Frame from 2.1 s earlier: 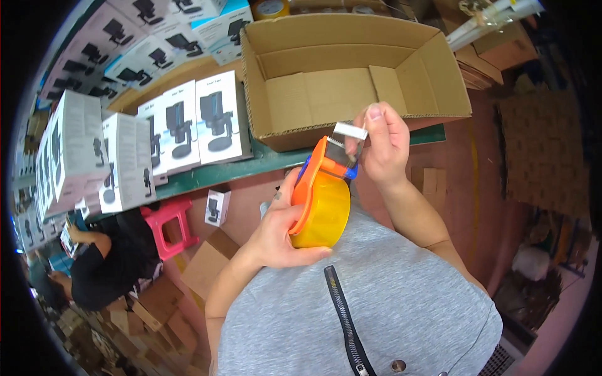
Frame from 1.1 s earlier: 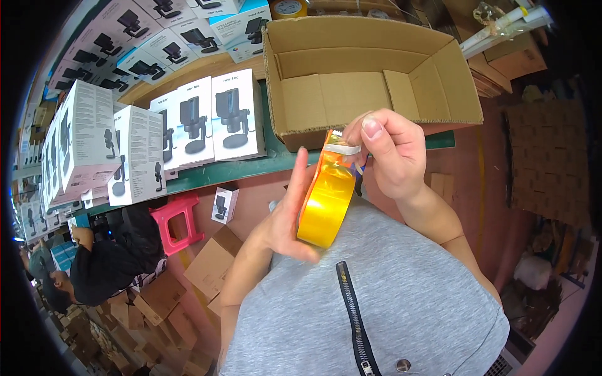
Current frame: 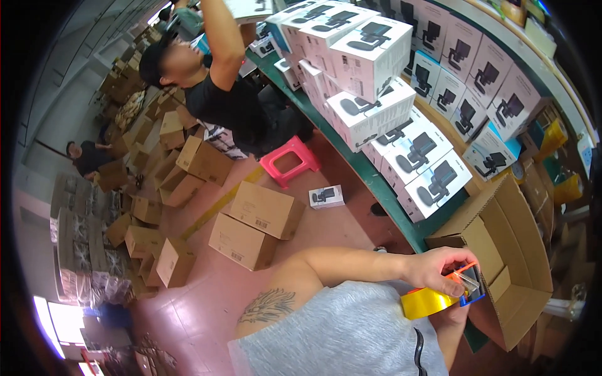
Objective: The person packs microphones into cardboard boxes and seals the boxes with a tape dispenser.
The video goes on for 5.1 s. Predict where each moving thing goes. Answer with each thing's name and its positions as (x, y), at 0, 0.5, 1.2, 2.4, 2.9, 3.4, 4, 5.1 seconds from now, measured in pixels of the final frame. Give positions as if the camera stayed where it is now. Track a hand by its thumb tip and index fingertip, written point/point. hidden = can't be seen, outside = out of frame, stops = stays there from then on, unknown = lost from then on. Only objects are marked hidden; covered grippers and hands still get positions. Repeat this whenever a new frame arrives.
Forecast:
orange and blue tape dispenser: (442, 293) (444, 284) (439, 287) (482, 270) (493, 326) (506, 329) (505, 325) (502, 332)
crumpled scrap of tape: hidden hidden (435, 251) (510, 179) (556, 93) (551, 88) (545, 82) hidden
left hand: (461, 296)/(477, 271) (460, 270)/(478, 256) (434, 240)/(444, 241) (506, 180)/(519, 150) (556, 94)/(556, 77) (546, 90)/(534, 70) (542, 83)/(537, 71) (568, 94)/(566, 87)
right hand: (462, 283)/(464, 254) (444, 285)/(431, 264) (435, 297)/(447, 261) (465, 296)/(490, 256) (486, 341)/(510, 310) (502, 345)/(525, 313) (504, 343)/(527, 309) (499, 350)/(521, 319)

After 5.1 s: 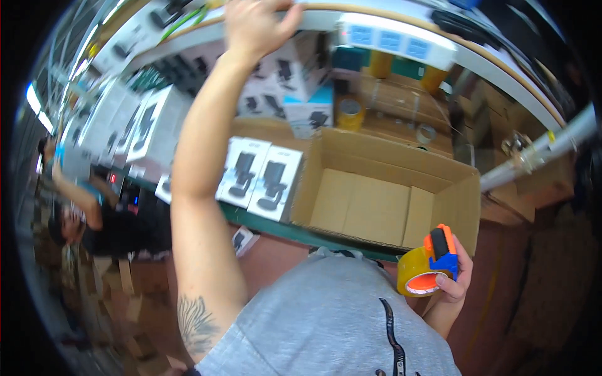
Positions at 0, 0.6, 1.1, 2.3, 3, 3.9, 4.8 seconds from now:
orange and blue tape dispenser: (428, 263) (433, 260) (447, 237) (282, 117) (270, 128) (281, 127) (281, 127)
left hand: (301, 1)/outside outside (231, 226)/(229, 223) (286, 231)/(288, 226) (276, 168)/(275, 168) (271, 100)/(276, 107) (229, 164)/(233, 165)
right hand: (440, 282)/(448, 234) (445, 275)/(446, 223) (454, 246)/(447, 200) (274, 121)/(279, 97) (277, 136)/(277, 125) (417, 206)/(419, 188) (355, 156)/(350, 145)

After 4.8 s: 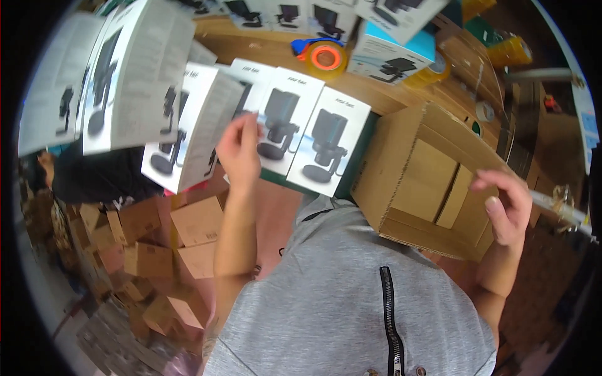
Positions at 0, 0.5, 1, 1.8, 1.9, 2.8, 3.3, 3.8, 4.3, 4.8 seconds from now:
white microphone box: (329, 141) (330, 143) (351, 164) (378, 167) (462, 194) (498, 224) (508, 225) (471, 197) (420, 180) (421, 177)
white microphone box: (284, 122) (285, 117) (299, 143) (267, 184) (281, 195) (479, 196) (498, 198) (459, 164) (409, 170) (399, 172)
left hand: (252, 118)/(256, 116) (253, 144)/(238, 144) (276, 155)/(266, 142) (235, 226)/(246, 188) (252, 296)/(269, 222) (504, 179)/(506, 143) (535, 180)/(536, 141) (477, 146)/(486, 120) (400, 161)/(398, 138) (384, 165)/(372, 143)
right hand: (486, 200)/(477, 171) (309, 107)/(333, 85) (335, 144)/(362, 124) (388, 161)/(398, 123) (496, 243)/(493, 180) (528, 202)/(513, 207) (545, 216)/(531, 216) (505, 190)/(491, 196) (441, 176)/(440, 170) (438, 183)/(439, 173)

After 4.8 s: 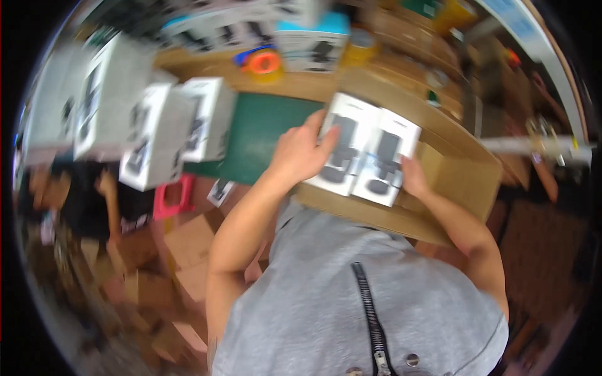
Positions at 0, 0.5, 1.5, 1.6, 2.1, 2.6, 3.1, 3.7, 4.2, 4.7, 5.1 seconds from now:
white microphone box: (113, 94) (113, 94) (349, 132) (405, 157) (446, 197) (418, 177) (420, 175) (414, 174) (419, 178) stops
white microphone box: hidden (116, 97) (116, 97) (116, 97) (116, 97) (116, 97) (116, 97) (120, 95) (417, 152) (431, 182) (485, 201)
left hand: (318, 135)/(307, 120) (55, 129)/(29, 154) (366, 235)/(395, 257) (412, 279)/(431, 277) (410, 227)/(427, 222) (372, 175)/(381, 153) (298, 121)/(296, 104) (115, 116)/(90, 100) (428, 238)/(459, 196) (440, 279)/(457, 270) (372, 136)/(381, 125)
right hand: (403, 158)/(404, 149) (368, 132)/(358, 116) (508, 131)/(457, 98) (519, 157)/(482, 125) (465, 188)/(507, 161) (422, 164)/(467, 150) (423, 168)/(443, 163) (430, 176)/(433, 161) (488, 181)/(497, 139) (457, 156)/(440, 168) (508, 196)/(528, 186)

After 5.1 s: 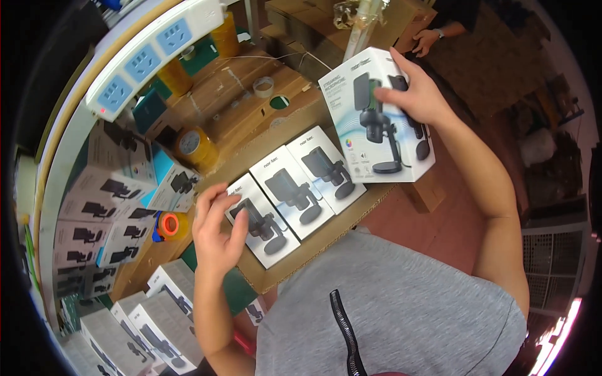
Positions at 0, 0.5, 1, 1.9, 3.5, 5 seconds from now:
orange and blue tape dispenser: (170, 226) (170, 226) (170, 226) (170, 226) (170, 226) (263, 200)
white microphone box: (376, 118) (375, 130) (360, 139) (354, 143) hidden hidden
left hand: (241, 214)/(236, 202) (214, 268)/(210, 262) (227, 279)/(221, 274) (202, 319)/(193, 314) (309, 197)/(281, 174) (268, 242)/(253, 230)
right hand: (379, 92)/(385, 58) (368, 122)/(373, 73) (348, 132)/(353, 101) (363, 147)/(355, 139) (335, 141)/(332, 116) (281, 182)/(253, 168)

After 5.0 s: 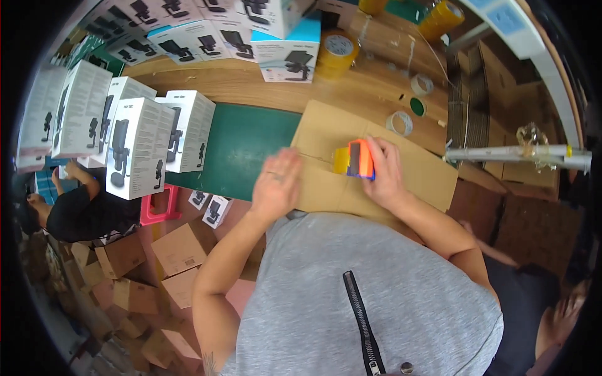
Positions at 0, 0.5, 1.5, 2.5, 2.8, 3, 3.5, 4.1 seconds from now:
orange and blue tape dispenser: (355, 160) (350, 156) (314, 197) (288, 243) (301, 244) (356, 251) (364, 151) (352, 168)
large cardboard shipping box: (374, 167) (374, 167) (374, 167) (374, 167) (374, 167) (374, 167) (367, 177) (370, 175)
left hand: (302, 181)/(303, 160) (325, 147)/(326, 160) (303, 167)/(302, 174) (244, 210)/(246, 214) (259, 192)/(264, 192) (288, 224)/(300, 179) (322, 164)/(317, 134) (325, 156)/(319, 167)
right hand: (370, 162)/(377, 132) (358, 173)/(355, 134) (324, 216)/(326, 174) (292, 259)/(299, 223) (305, 261)/(321, 220) (341, 271)/(382, 220) (364, 167)/(387, 131) (354, 181)/(366, 151)

